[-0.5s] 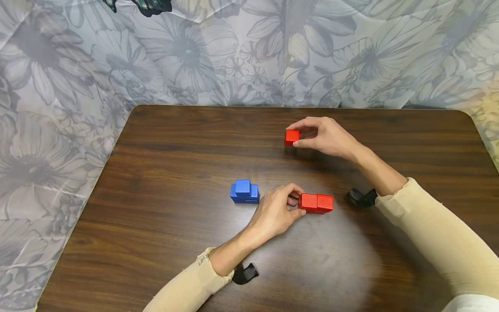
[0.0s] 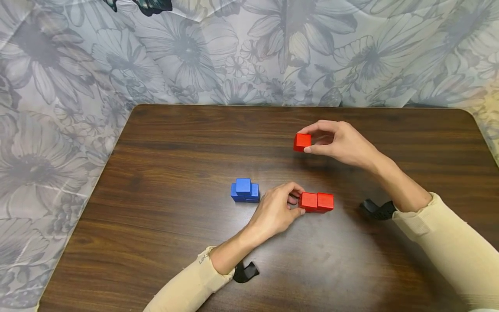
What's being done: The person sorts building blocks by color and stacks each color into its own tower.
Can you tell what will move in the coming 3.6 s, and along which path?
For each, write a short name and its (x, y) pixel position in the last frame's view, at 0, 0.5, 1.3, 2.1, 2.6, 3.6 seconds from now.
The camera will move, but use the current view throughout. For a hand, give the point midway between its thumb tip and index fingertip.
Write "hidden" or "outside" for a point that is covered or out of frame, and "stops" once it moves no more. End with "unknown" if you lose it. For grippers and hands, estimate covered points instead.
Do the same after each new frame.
red cube block: (302, 142) (307, 151) (319, 173) (320, 192) (321, 196) (320, 197)
right hand: (310, 143) (316, 151) (328, 177) (329, 196) (330, 200) unknown

